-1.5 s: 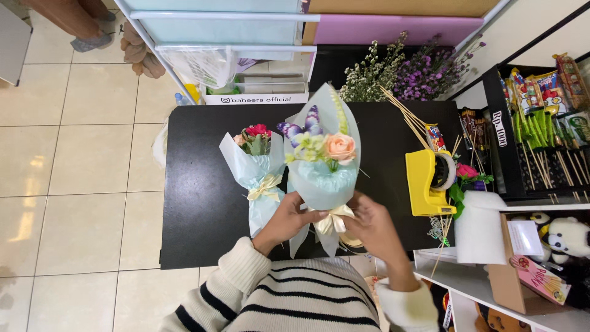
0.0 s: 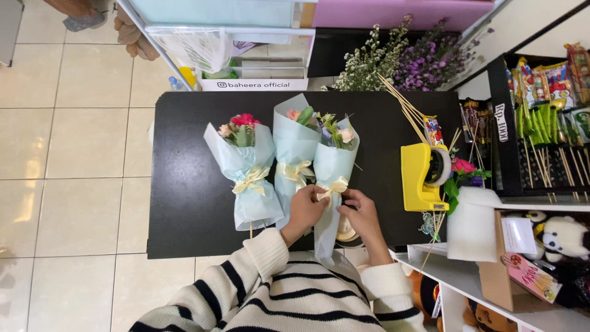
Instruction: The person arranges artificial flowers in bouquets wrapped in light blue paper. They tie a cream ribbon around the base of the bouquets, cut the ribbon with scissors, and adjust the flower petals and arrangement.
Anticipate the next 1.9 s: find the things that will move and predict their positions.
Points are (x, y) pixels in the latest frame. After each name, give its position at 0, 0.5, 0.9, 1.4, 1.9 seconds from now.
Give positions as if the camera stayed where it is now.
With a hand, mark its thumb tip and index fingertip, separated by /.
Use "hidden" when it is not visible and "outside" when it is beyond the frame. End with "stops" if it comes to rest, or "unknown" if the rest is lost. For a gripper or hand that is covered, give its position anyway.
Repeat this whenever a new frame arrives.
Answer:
blue-wrapped bouquet with peach rose and purple butterfly: (333, 175) (335, 175) (337, 174) (335, 173) (364, 160)
left hand: (328, 197)/(324, 193) (330, 190)/(329, 185) (324, 186)/(323, 182) (318, 201)/(316, 190) (343, 230)/(332, 204)
right hand: (337, 203)/(343, 192) (341, 186)/(344, 187) (344, 189)/(347, 192) (345, 200)/(355, 192) (348, 188)/(353, 181)

